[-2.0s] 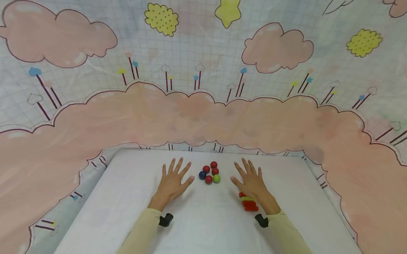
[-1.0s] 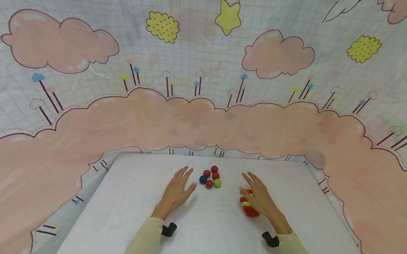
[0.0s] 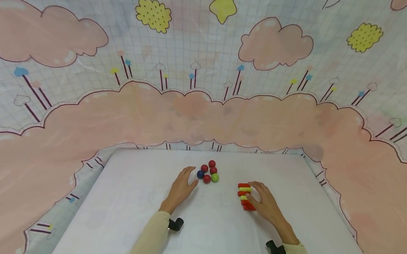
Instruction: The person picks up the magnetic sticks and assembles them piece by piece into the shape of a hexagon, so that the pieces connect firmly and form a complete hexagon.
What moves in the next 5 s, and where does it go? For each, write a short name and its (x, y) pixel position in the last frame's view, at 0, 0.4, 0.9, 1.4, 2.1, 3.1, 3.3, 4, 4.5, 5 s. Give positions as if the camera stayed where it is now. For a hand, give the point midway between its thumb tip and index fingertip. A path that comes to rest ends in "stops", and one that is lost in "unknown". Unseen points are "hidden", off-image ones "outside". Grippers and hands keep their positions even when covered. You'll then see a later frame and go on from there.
red magnetic stick: (249, 208) (249, 208) (249, 208) (250, 207) (250, 208) (242, 190) (239, 187) (229, 181) (219, 178) (213, 179)
right hand: (242, 189) (244, 195) (246, 205) (247, 209) (247, 209) (237, 192) (235, 189) (226, 183) (216, 179) (211, 179)

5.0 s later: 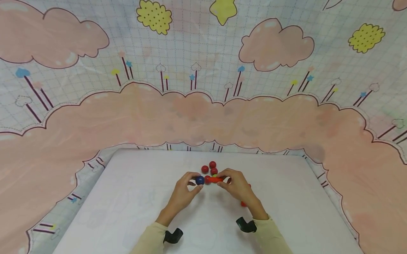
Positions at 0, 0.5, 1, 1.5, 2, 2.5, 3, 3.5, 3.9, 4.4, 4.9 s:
blue magnetic ball: (200, 181) (200, 182) (195, 186) (193, 188) (190, 188) (185, 191) (183, 193) stops
red magnetic stick: (214, 180) (211, 181) (205, 183) (203, 184) (199, 184) (194, 187) (191, 188) stops
left hand: (198, 180) (198, 182) (199, 185) (200, 185) (196, 185) (193, 187) (189, 188) stops
right hand: (212, 180) (208, 182) (203, 183) (203, 183) (212, 180) (216, 179) (214, 177) (212, 177) (210, 177) (212, 178) (214, 176)

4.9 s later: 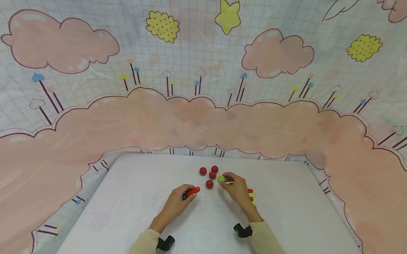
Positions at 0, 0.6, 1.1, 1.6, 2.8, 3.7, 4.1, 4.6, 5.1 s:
blue magnetic ball: (185, 196) (188, 193) (193, 192) (195, 193) hidden hidden hidden hidden hidden
red magnetic stick: (193, 191) (197, 189) (202, 188) (203, 189) (194, 195) (189, 197) stops
green magnetic ball: (221, 180) (218, 181) (215, 183) (212, 184) (202, 190) (198, 192) stops
left hand: (192, 191) (196, 189) (200, 189) (202, 189) (199, 192) (195, 193) stops
right hand: (217, 179) (213, 181) (210, 182) (208, 183) (212, 187) (235, 196) (243, 202) (246, 208) (245, 210)

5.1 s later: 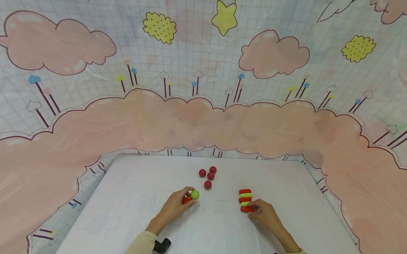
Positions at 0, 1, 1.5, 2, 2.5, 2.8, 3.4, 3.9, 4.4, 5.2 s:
green magnetic ball: (195, 195) (193, 194) (195, 194) (196, 194) (197, 193) (200, 192) (200, 193) (196, 197) (191, 202) (187, 205)
red magnetic stick: (247, 210) (244, 207) (236, 200) (226, 194) (218, 190) (215, 190) (210, 190) (206, 193) (201, 199) (196, 201)
left hand: (192, 195) (190, 195) (191, 196) (192, 195) (194, 194) (196, 194) (196, 195) (197, 198) (195, 202) (194, 204)
right hand: (244, 211) (241, 209) (233, 201) (223, 194) (215, 191) (212, 190) (207, 190) (204, 193) (198, 198) (200, 197)

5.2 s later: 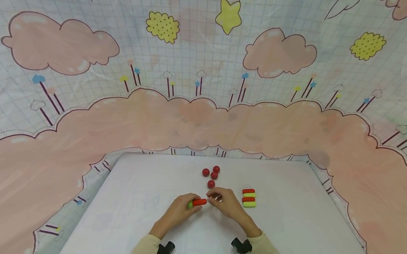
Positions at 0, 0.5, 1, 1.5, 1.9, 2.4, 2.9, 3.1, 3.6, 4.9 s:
red magnetic stick: (200, 202) (198, 201) (197, 202) (196, 202) (195, 201) (195, 200) (197, 198) stops
red magnetic ball: (211, 184) (211, 184) (211, 184) (211, 185) (211, 185) (215, 185) (217, 184) (217, 185) (213, 188) (203, 193)
left hand: (197, 204) (196, 203) (195, 203) (194, 203) (193, 202) (193, 201) (195, 199) (195, 198) (194, 196) (200, 194)
right hand: (203, 198) (210, 188) (209, 184) (206, 184) (207, 184) (210, 185) (213, 184) (213, 184) (209, 188) (202, 192)

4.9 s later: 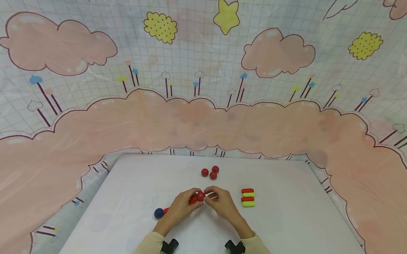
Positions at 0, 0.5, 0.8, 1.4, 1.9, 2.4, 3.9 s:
yellow magnetic stick: (249, 204) (249, 204) (249, 204) (249, 204) (249, 204) (246, 206) (235, 200)
right hand: (200, 195) (211, 196) (221, 198) (235, 202) (243, 203) (244, 204) (233, 199)

